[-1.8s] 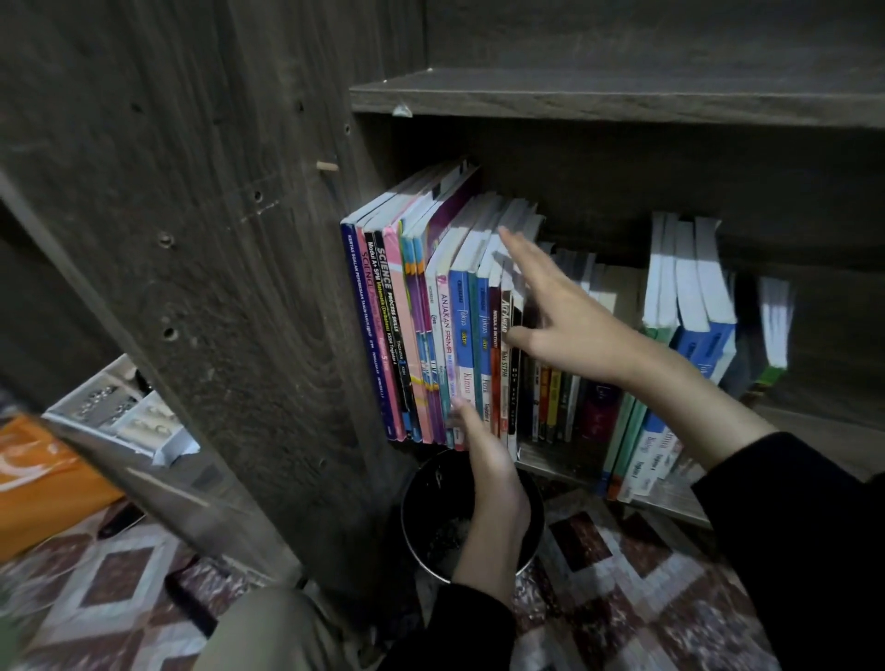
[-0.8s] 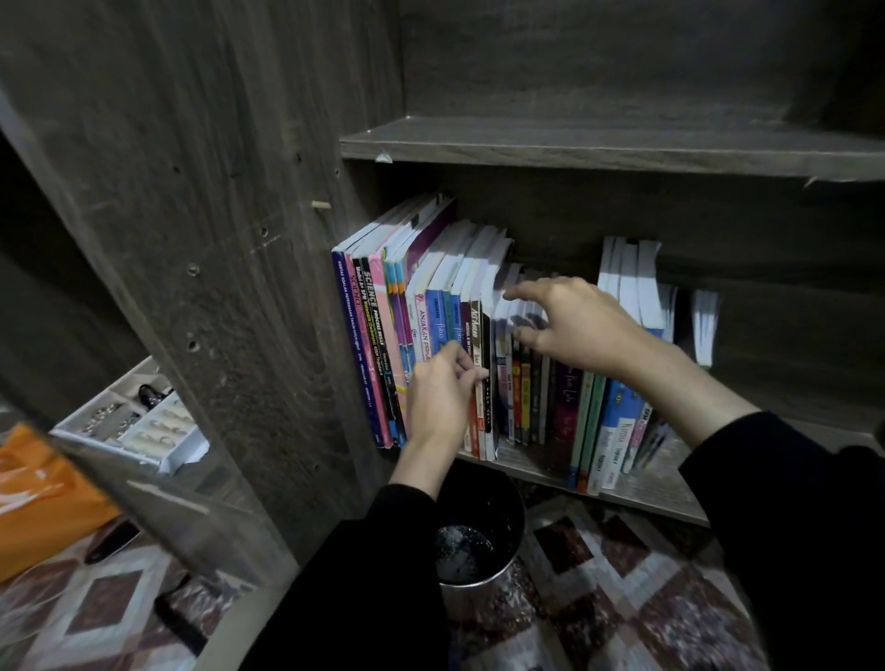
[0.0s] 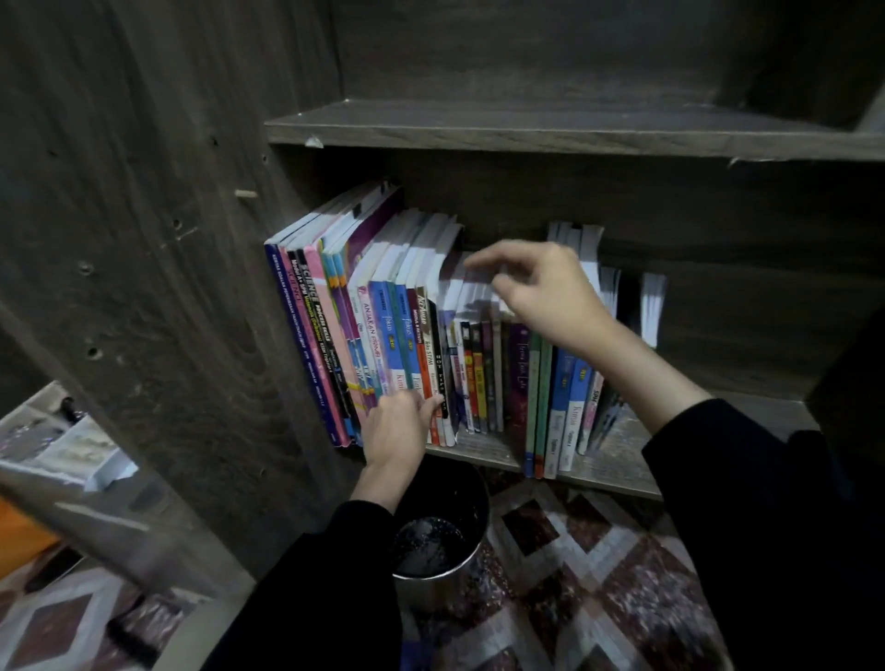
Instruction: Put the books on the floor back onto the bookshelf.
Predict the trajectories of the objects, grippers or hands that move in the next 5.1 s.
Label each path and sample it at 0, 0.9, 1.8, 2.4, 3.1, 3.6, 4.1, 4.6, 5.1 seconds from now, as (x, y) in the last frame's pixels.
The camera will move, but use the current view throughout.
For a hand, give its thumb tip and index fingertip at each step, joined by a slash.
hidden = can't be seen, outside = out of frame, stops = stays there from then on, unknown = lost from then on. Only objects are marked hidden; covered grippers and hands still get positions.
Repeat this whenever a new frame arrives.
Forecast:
green OMG workbooks: (539, 387) (543, 380) (542, 379) (413, 503) (268, 514) (265, 483) (253, 385) (251, 389) (277, 409)
bunch of blue, red and black books: (412, 339) (412, 339) (412, 339) (412, 339) (414, 375) (421, 376) stops
left hand: (443, 390)/(420, 421) (559, 336)/(552, 270) (546, 370)/(528, 320) (369, 410)/(330, 374) (234, 391)/(168, 350) (222, 349)/(148, 294) (201, 203)/(144, 119) (185, 212)/(125, 126) (196, 261)/(141, 198)
right hand: (496, 277)/(461, 259) (580, 311)/(601, 245) (560, 333)/(564, 281) (536, 336)/(545, 285) (406, 326)/(376, 263) (421, 327)/(398, 272) stops

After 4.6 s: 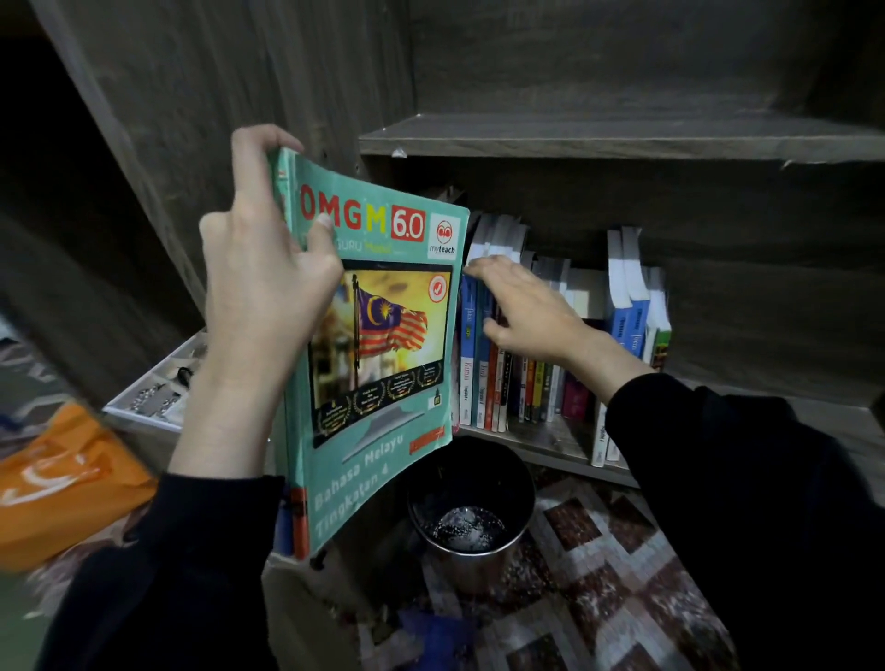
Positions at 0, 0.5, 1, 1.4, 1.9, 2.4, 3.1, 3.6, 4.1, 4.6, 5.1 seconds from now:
green OMG workbooks: (371, 346) (386, 365) (410, 358) (436, 366) (426, 343) (451, 346) (446, 383) (438, 387) (442, 368) (446, 354) (438, 352)
bunch of blue, red and black books: (484, 360) (486, 357) (490, 359) (494, 361) (492, 354) (491, 345) (493, 334) stops
left hand: (323, 211)/(289, 147) (325, 249)/(290, 200) (364, 225)/(337, 160) (411, 247)/(391, 191) (390, 253)/(370, 203) (437, 289)/(430, 246) (429, 316)/(423, 276) (411, 333)/(394, 302) (420, 333)/(401, 306) (439, 340)/(422, 315) (423, 348)/(396, 331)
right hand: (482, 318)/(465, 267) (485, 314)/(467, 269) (486, 318)/(458, 270) (487, 321)/(460, 269) (481, 321)/(458, 278) (479, 354)/(454, 323) (502, 384)/(504, 355) (453, 413)/(469, 415) (446, 396)/(464, 405) (459, 386)/(458, 403) (458, 398)/(452, 414)

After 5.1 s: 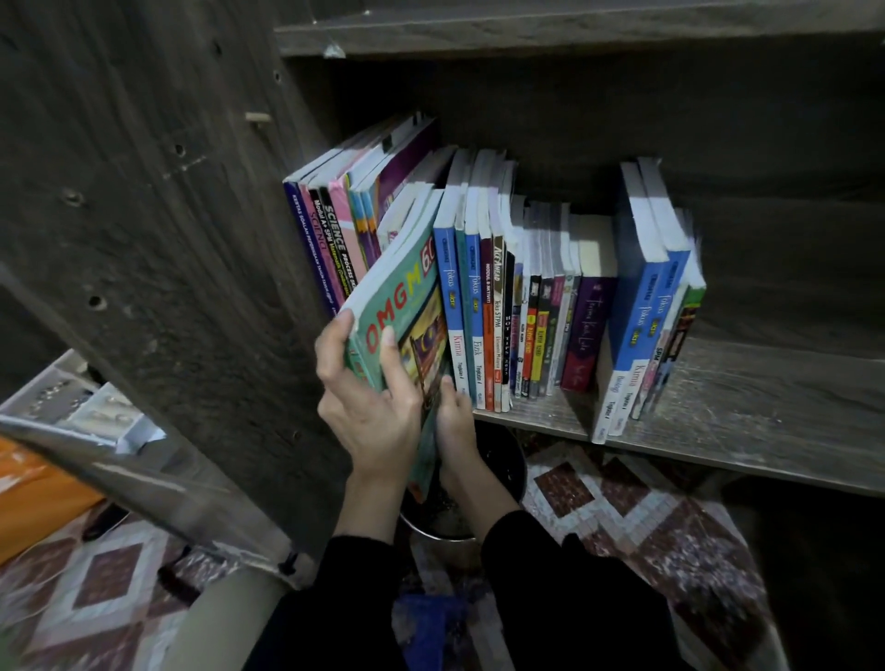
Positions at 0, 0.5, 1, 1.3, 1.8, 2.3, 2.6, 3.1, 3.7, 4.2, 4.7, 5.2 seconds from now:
green OMG workbooks: (408, 325) (397, 320) (410, 261) (420, 297) (423, 306) (435, 309) stops
blue Fokus Kimia textbooks: (636, 311) (636, 311) (636, 311) (636, 311) (636, 311) (636, 311) (636, 311) (646, 301) (614, 318) (574, 337) (427, 364) (345, 403)
bunch of blue, red and black books: (474, 304) (466, 310) (460, 288) (461, 283) (466, 294) (470, 307) (470, 307) (470, 307) (470, 307) (470, 307) (473, 313) (475, 319)
left hand: (384, 324)/(344, 304) (433, 363)/(375, 342) (437, 284)/(382, 255) (441, 361)/(395, 346) (492, 370)/(419, 346) (491, 375)/(421, 347) (683, 273)/(648, 203) (686, 295)/(646, 224) (645, 296)/(571, 240) (568, 273)/(526, 198) (367, 267)/(266, 185) (271, 310)/(166, 236)
right hand: (438, 374)/(432, 391) (458, 265)/(478, 201) (458, 257)/(458, 218) (461, 259)/(459, 217) (480, 261)/(459, 219) (516, 271)/(485, 193) (730, 252)/(716, 207) (661, 302)/(660, 256) (656, 301)/(652, 261) (628, 296)/(622, 257) (558, 230)/(556, 187) (454, 275)/(439, 214)

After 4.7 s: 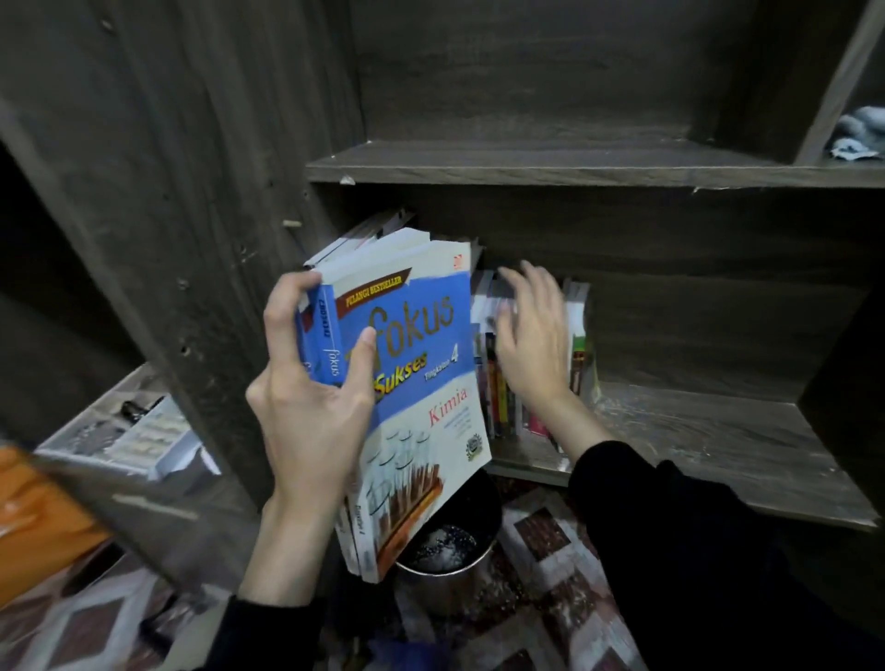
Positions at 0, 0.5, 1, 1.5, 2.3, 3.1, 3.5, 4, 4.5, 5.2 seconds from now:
blue Fokus Kimia textbooks: (408, 394) (349, 424) (324, 429) (322, 412) (343, 400) (380, 374) (373, 379) (343, 381) (360, 376) (363, 353)
bunch of blue, red and black books: (447, 363) (448, 367) (445, 364) (454, 365) (461, 368) (472, 300) (477, 265) (464, 369) (471, 362) (481, 379)
left hand: (370, 328)/(316, 283) (304, 356)/(249, 310) (276, 353)/(216, 308) (273, 331)/(194, 272) (298, 302)/(244, 245) (327, 260)/(258, 190) (328, 270)/(270, 205) (307, 275)/(244, 213) (335, 265)/(260, 199) (331, 241)/(266, 158)
right hand: (507, 301)/(506, 270) (431, 333)/(420, 288) (432, 334)/(420, 283) (434, 339)/(427, 286) (444, 337)/(432, 285) (445, 344)/(438, 300) (442, 340)/(439, 282) (449, 333)/(444, 286) (456, 333)/(450, 290) (462, 332)/(450, 285)

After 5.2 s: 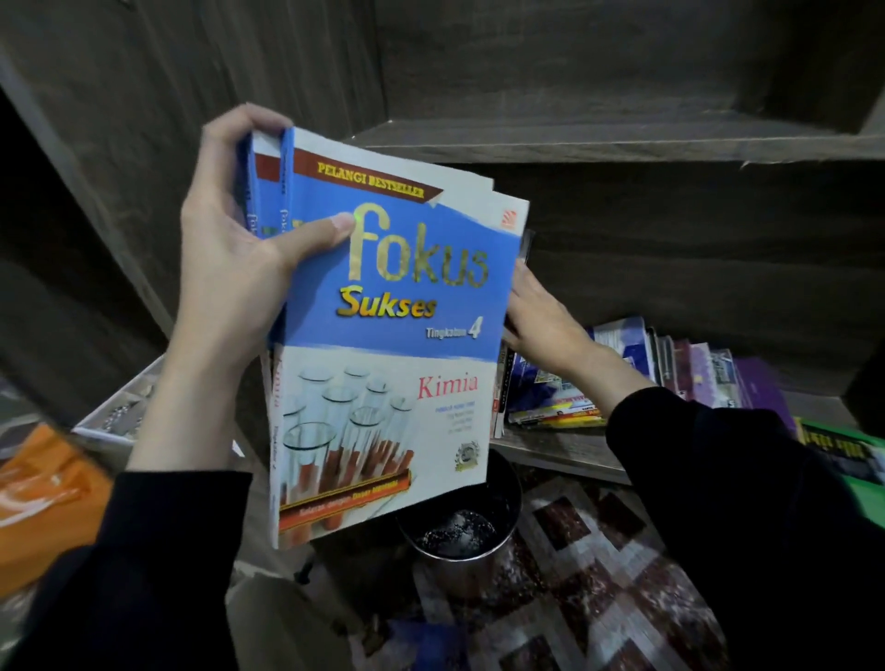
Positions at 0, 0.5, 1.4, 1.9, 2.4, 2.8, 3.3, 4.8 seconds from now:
blue Fokus Kimia textbooks: (384, 339) (401, 345) (472, 317) (445, 359) (452, 336) (448, 330) (461, 271) (456, 344)
bunch of blue, red and black books: (503, 367) (509, 346) (529, 348) (510, 357) (501, 350) (490, 340) (499, 342) (498, 341)
left hand: (352, 223)/(285, 135) (377, 236)/(320, 171) (482, 310)/(461, 275) (473, 403)/(401, 410) (476, 356)/(419, 357) (435, 383)/(414, 417) (487, 282)/(446, 246) (438, 391)/(415, 403)
right hand: (485, 319)/(472, 270) (504, 326)/(497, 282) (524, 328)/(520, 289) (506, 324)/(495, 283) (487, 319)/(474, 280) (477, 296)/(473, 279) (476, 302)/(468, 269) (515, 326)/(515, 313)

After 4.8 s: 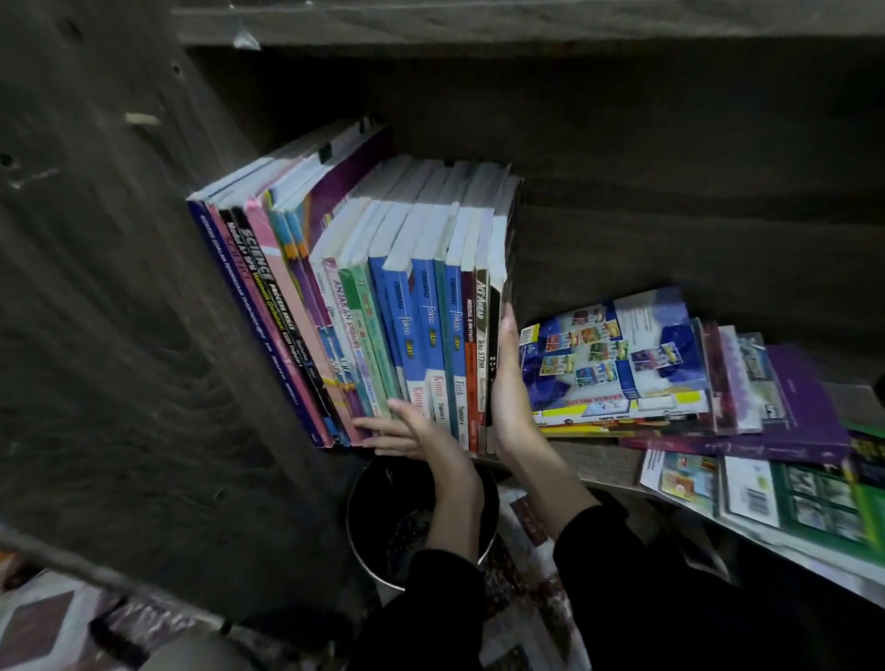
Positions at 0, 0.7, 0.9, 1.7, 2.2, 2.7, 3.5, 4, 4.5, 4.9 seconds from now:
bunch of small paperbacks with a purple novel: (671, 376) (671, 376) (671, 383) (546, 327) (542, 317) (548, 302) (540, 333) stops
bunch of thin books with green cover: (795, 498) (795, 498) (795, 498) (795, 498) (795, 498) (795, 498) (844, 487) (838, 487) outside (713, 372)
bunch of blue, red and black books: (470, 332) (457, 346) stops
left hand: (391, 399)/(365, 407) (752, 420)/(700, 318) (734, 448)/(711, 336) (590, 343)/(578, 264) (577, 371)/(571, 258) (628, 359)/(635, 277) (805, 479)/(753, 422) (809, 533)/(741, 424) (734, 420)/(737, 350) (694, 425)/(598, 329)
right hand: (494, 313)/(493, 291) (856, 374)/outside (862, 372)/(808, 407) (593, 287)/(603, 276) (563, 368)/(610, 287) (675, 398)/(709, 350) (811, 474)/outside (833, 503)/outside (798, 324)/(840, 281) (709, 344)/(637, 347)

